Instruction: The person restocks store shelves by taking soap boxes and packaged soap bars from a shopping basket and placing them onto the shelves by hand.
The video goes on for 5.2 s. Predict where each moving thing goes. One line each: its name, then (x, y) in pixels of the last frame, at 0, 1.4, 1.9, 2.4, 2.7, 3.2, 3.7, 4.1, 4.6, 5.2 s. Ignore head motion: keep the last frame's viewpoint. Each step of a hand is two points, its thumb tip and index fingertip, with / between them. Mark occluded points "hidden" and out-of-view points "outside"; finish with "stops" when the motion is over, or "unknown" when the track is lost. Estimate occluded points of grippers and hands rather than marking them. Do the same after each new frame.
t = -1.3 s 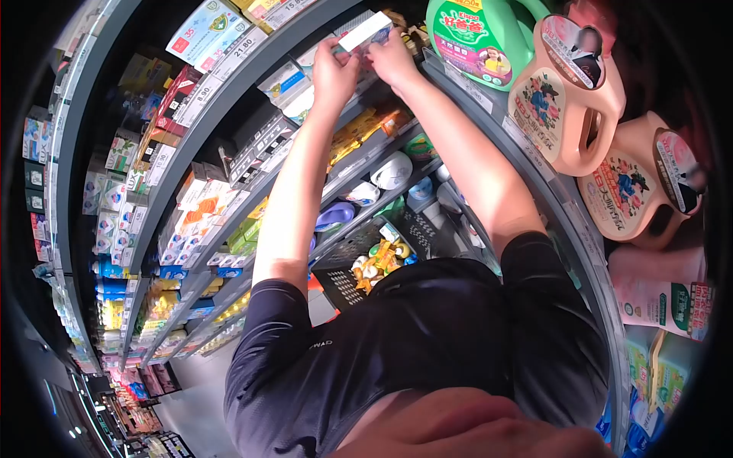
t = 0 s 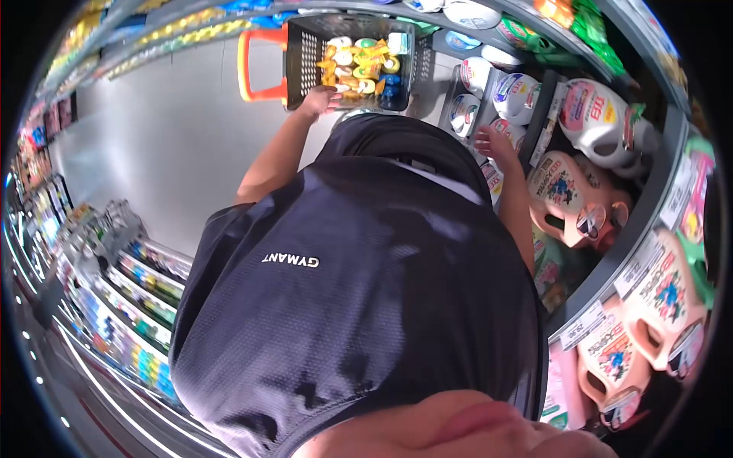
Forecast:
white soap box with bright blue stripe: hidden hidden hidden hidden (396, 42) (392, 44) (332, 60) (221, 75) (188, 91) (171, 110)
white and teal soap box: (397, 44) (397, 44) (397, 44) (397, 44) (396, 41) (392, 41) (346, 59) (316, 40) (359, 36) (435, 47)
left hand: (333, 92)/(338, 90) (330, 106)/(338, 105) (360, 76)/(367, 77) (356, 71)/(363, 75) (351, 77)/(361, 79) (355, 80)/(366, 81) (319, 75)/(320, 60) (199, 81)/(227, 46) (156, 106)/(194, 52) (150, 111)/(174, 77)
right hand: (485, 126)/(477, 129) (376, 85)/(378, 90) (399, 54)/(393, 61) (405, 52)/(399, 51) (404, 42)/(396, 45) (400, 38)/(394, 40) (361, 58)/(344, 61) (346, 34)/(317, 41) (390, 47)/(363, 36) (461, 62)/(436, 43)

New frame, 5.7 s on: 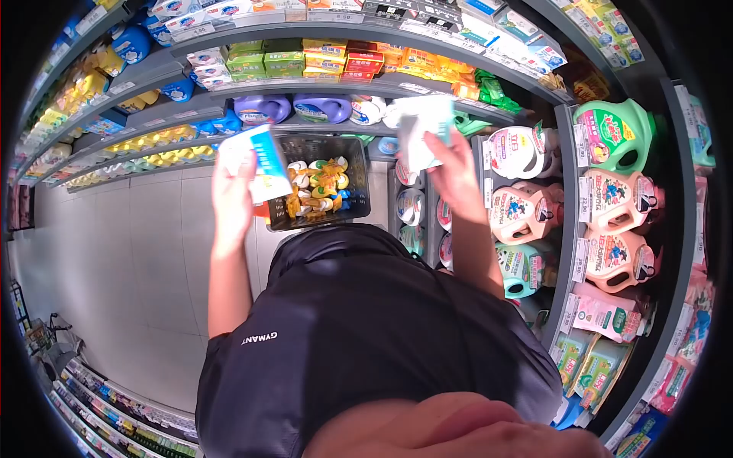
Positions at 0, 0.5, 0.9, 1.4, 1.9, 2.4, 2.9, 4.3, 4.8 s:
white soap box with bright blue stripe: (258, 164) (318, 163) (319, 168) (372, 92) (463, 20) (470, 26) (464, 5) stops
white and teal soap box: (425, 129) (343, 157) (385, 159) (498, 95) (528, 47) (537, 51) (539, 50) (505, 44) (494, 42)
left hand: (250, 154)/(250, 141) (303, 159)/(301, 141) (310, 157)/(313, 144) (417, 95)/(411, 79) (510, 37)/(502, 15) (511, 37)/(511, 18) (505, 19)/(508, 4) (508, 5)/outside (504, 7)/outside
right hand: (427, 138)/(418, 120) (329, 172)/(329, 155) (391, 147)/(374, 142) (514, 98)/(504, 88) (547, 55)/(546, 44) (558, 60)/(557, 52) (556, 56)/(558, 52) (502, 41)/(510, 31) (497, 41)/(503, 29)

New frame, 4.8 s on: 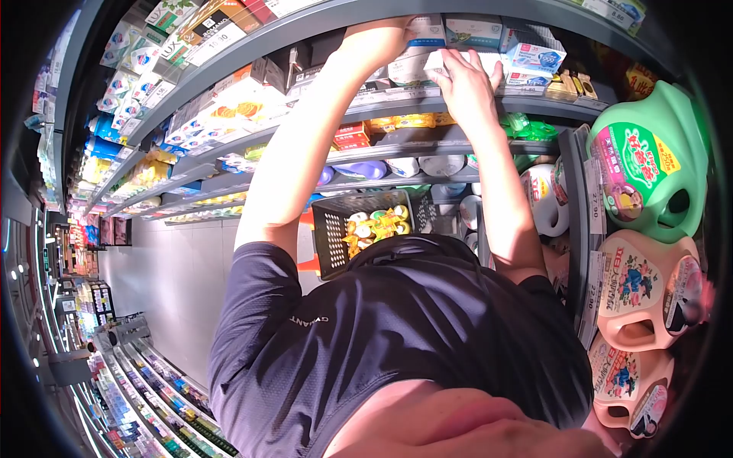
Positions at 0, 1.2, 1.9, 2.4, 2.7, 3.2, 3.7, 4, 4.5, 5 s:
white and teal soap box: (467, 65) (487, 70) hidden hidden hidden hidden hidden hidden hidden hidden
left hand: (410, 28)/(413, 4) (362, 225)/(368, 217) (290, 268)/(283, 260) (292, 270)/(296, 267) (310, 293)/(314, 291) (314, 323)/(317, 320) (318, 288)/(323, 287) (316, 276)/(321, 276) (322, 276)/(326, 274) (346, 268)/(350, 267)
right hand: (438, 74)/(443, 53) (397, 213)/(394, 208) (438, 271)/(440, 273) (437, 312)/(436, 313) (431, 313)/(435, 312) (402, 314)/(405, 311) (406, 303)/(412, 299) (403, 291)/(410, 287) (407, 265)/(407, 262) (394, 246)/(395, 251)

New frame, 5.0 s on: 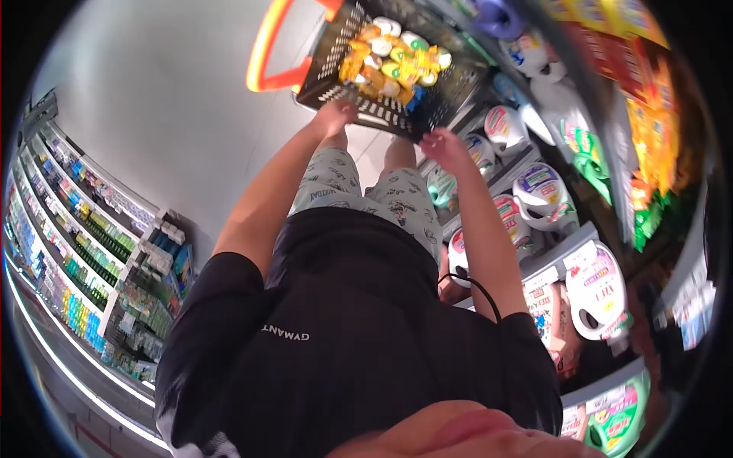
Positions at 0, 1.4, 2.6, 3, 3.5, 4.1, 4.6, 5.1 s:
yellow wrapped soap bar: hidden (405, 87) (460, 185) (560, 179) (634, 132) (622, 118) (635, 135) (632, 133)
left hand: (352, 113)/(355, 111) (378, 90)/(376, 79) (452, 204)/(458, 186) (570, 206)/(564, 180) (644, 154)/(634, 117) (635, 139)/(623, 102) (631, 184)/(644, 151) (555, 214)/(570, 186)
right hand: (437, 129)/(431, 131) (403, 77)/(405, 76) (480, 224)/(478, 197) (576, 225)/(576, 201) (651, 167)/(647, 160) (639, 143)/(632, 144) (651, 166)/(655, 171) (661, 142)/(672, 142)

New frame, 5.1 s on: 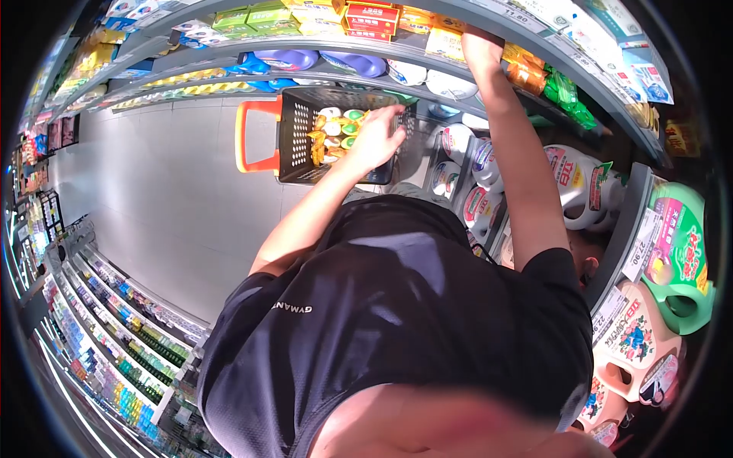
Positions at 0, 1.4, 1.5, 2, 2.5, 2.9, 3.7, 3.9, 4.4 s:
yellow wrapped soap bar: hidden hidden hidden (364, 143) (365, 143) (349, 146) (439, 81) (462, 52) (499, 63)
left hand: (403, 130)/(401, 109) (349, 172)/(347, 167) (349, 172)/(348, 170) (362, 151)/(363, 156) (362, 151)/(362, 156) (337, 142)/(351, 149) (434, 90)/(427, 76) (455, 62)/(448, 47) (472, 78)/(470, 55)
right hand: (474, 25)/(482, 15) (387, 144)/(385, 141) (377, 153)/(377, 152) (365, 146)/(371, 146) (365, 145)/(369, 147) (350, 152)/(355, 145) (453, 88)/(459, 76) (477, 60)/(485, 53) (507, 66)/(518, 68)

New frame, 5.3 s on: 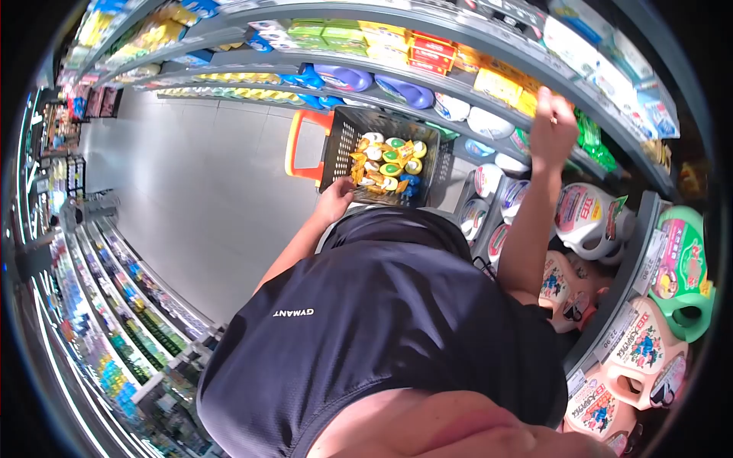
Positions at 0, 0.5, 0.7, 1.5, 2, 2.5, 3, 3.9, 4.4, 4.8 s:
left hand: (350, 194)/(350, 182) (327, 192)/(331, 180) (315, 197)/(318, 183) (290, 197)/(295, 185) (284, 199)/(288, 184) (289, 198)/(294, 186) (303, 205)/(308, 193) (396, 173)/(393, 175) (405, 167)/(399, 165) (404, 161)/(399, 160)
right hand: (541, 94)/(543, 104) outside outside (160, 457)/(161, 446) outside/(172, 453) outside/(185, 457) (274, 335)/(283, 318) (400, 167)/(407, 162) (398, 155)/(399, 138) (401, 153)/(404, 147)

